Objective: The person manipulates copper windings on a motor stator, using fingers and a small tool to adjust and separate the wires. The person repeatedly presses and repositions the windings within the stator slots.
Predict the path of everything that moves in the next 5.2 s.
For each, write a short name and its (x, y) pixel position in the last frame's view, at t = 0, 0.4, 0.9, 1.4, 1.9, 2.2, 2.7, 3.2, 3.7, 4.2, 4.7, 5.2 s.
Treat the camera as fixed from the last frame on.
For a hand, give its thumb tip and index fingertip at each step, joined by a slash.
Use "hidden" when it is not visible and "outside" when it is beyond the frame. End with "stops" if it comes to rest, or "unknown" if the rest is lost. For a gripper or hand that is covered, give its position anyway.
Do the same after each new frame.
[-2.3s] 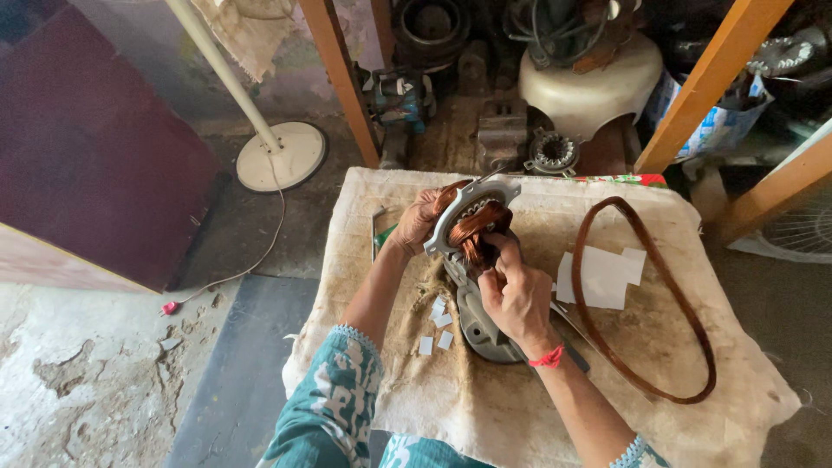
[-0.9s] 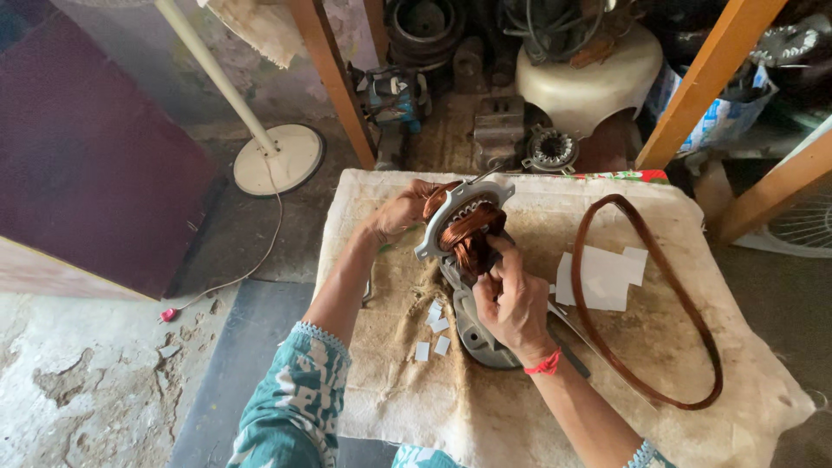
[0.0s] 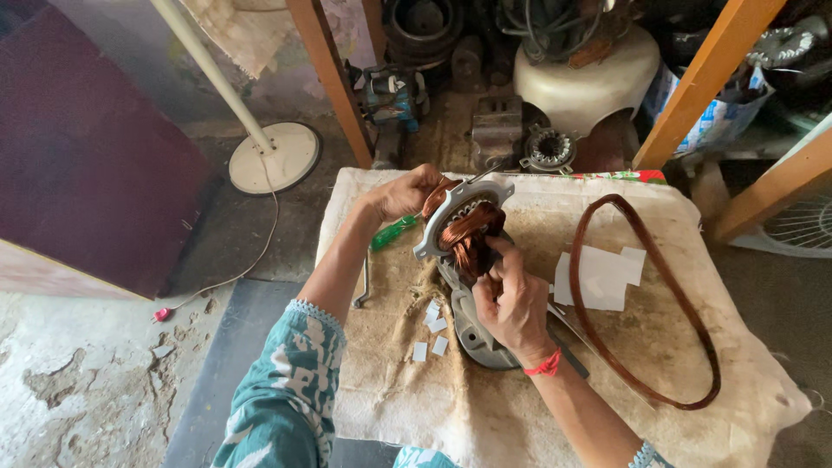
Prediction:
left hand: (444, 202)/(445, 192) (453, 211)/(464, 201) (447, 200)/(456, 207) (446, 209)/(450, 210) (439, 213)/(455, 202) (443, 211)/(452, 203) (445, 211)/(451, 207) (447, 208)/(456, 202) (449, 207)/(458, 205) (446, 208)/(456, 196) (446, 216)/(455, 208) (445, 212)/(452, 211)
right hand: (489, 274)/(493, 241) (489, 273)/(494, 241) (483, 265)/(489, 216) (483, 273)/(487, 233) (471, 271)/(474, 226) (486, 275)/(499, 224) (513, 260)/(523, 233) (489, 245)/(503, 233) (504, 220)/(509, 213) (524, 228)/(526, 219) (483, 264)/(482, 233) (481, 257)/(481, 236)

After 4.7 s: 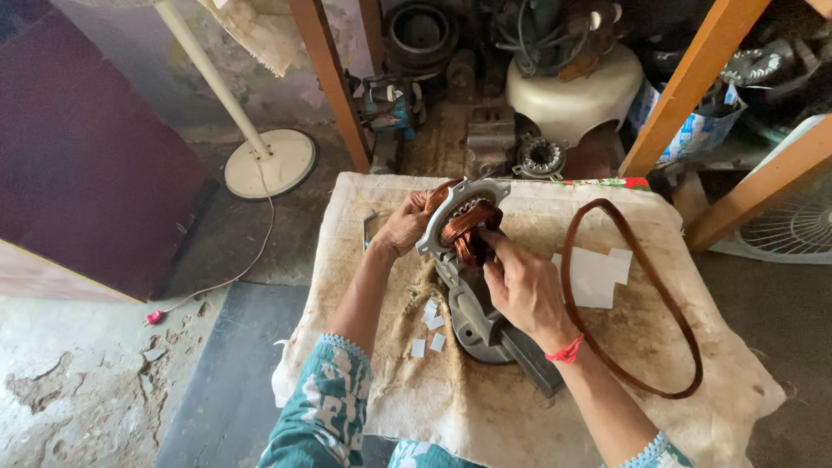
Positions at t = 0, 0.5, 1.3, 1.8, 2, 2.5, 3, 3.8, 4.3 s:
left hand: (446, 216)/(455, 208) (446, 211)/(452, 210) (449, 200)/(458, 201) (448, 203)/(451, 201) (447, 202)/(453, 207) (456, 206)/(464, 198) (459, 208)/(465, 202) (454, 206)/(463, 196) (459, 199)/(463, 199)

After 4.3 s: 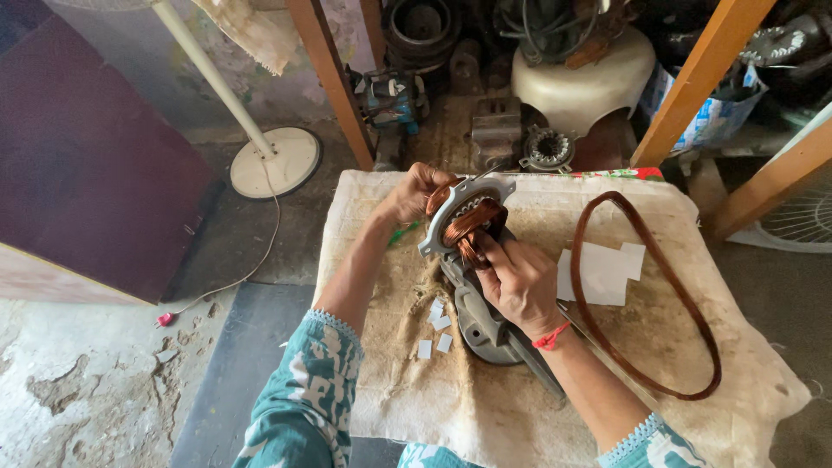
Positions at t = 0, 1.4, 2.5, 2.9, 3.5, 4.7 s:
left hand: (458, 197)/(463, 196) (454, 210)/(461, 200) (451, 208)/(448, 206) (453, 208)/(466, 197) (454, 207)/(461, 200) (494, 189)/(470, 128)
right hand: (479, 254)/(481, 232) (478, 260)/(486, 242) (479, 264)/(492, 223) (478, 260)/(489, 225) (481, 261)/(486, 229) (475, 252)/(484, 158)

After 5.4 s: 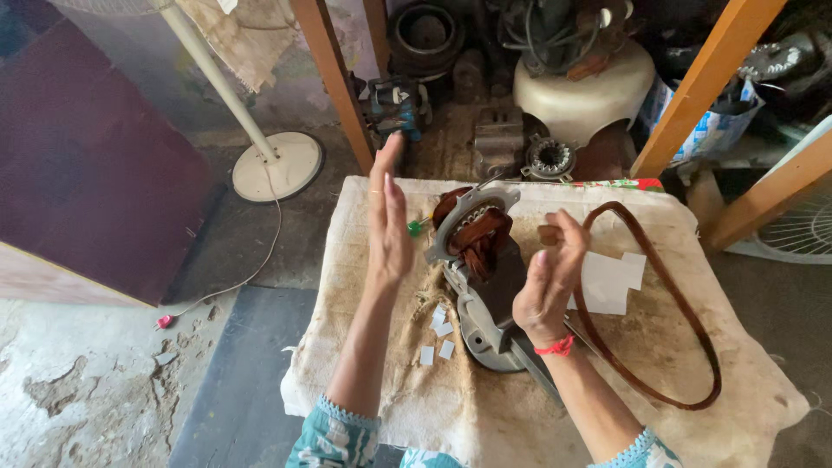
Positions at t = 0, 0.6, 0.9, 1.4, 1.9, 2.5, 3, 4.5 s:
left hand: (398, 183)/(398, 143) (440, 230)/(438, 219) (450, 226)/(440, 217) (418, 200)/(440, 180) (405, 176)/(463, 190) (406, 183)/(463, 201) (416, 183)/(473, 197) (434, 221)/(452, 211)
right hand: (546, 250)/(559, 212) (500, 263)/(485, 237) (500, 257)/(482, 241) (502, 248)/(505, 230) (491, 258)/(501, 264) (500, 255)/(490, 249) (498, 255)/(480, 240) (492, 268)/(487, 250)

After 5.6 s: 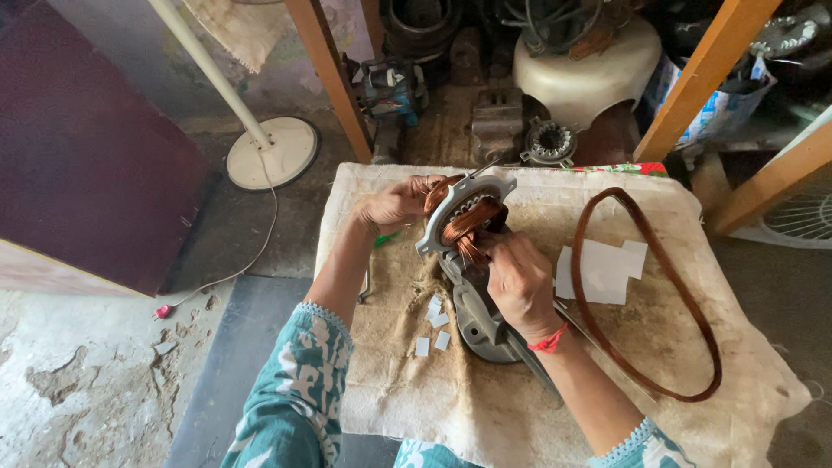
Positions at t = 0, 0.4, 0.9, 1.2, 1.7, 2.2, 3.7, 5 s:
left hand: (437, 216)/(459, 189) (432, 210)/(454, 187) (441, 209)/(451, 195) (453, 200)/(452, 199) (449, 197)/(452, 192) (451, 203)/(458, 198) (461, 199)/(455, 199) (457, 208)/(446, 204)
right hand: (498, 253)/(490, 248) (500, 253)/(488, 240) (494, 254)/(485, 238) (492, 255)/(485, 243) (489, 250)/(484, 244) (493, 250)/(486, 246) (494, 259)/(481, 235) (471, 256)/(483, 238)

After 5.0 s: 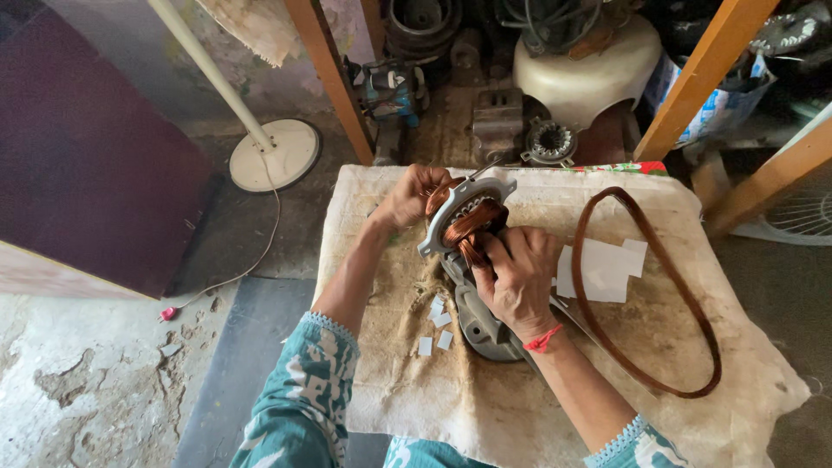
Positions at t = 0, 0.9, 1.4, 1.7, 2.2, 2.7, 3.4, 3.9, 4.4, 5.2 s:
left hand: (454, 207)/(443, 204) (445, 198)/(452, 191) (445, 197)/(455, 192) (441, 205)/(450, 199) (453, 193)/(442, 203) (450, 200)/(460, 197) (445, 203)/(453, 204) (456, 199)/(460, 186) (453, 202)/(453, 181) (438, 212)/(443, 207)
right hand: (469, 254)/(480, 236) (470, 255)/(483, 235) (472, 254)/(478, 235) (472, 260)/(485, 227) (472, 255)/(475, 227) (472, 260)/(479, 235) (481, 262)/(484, 234) stops

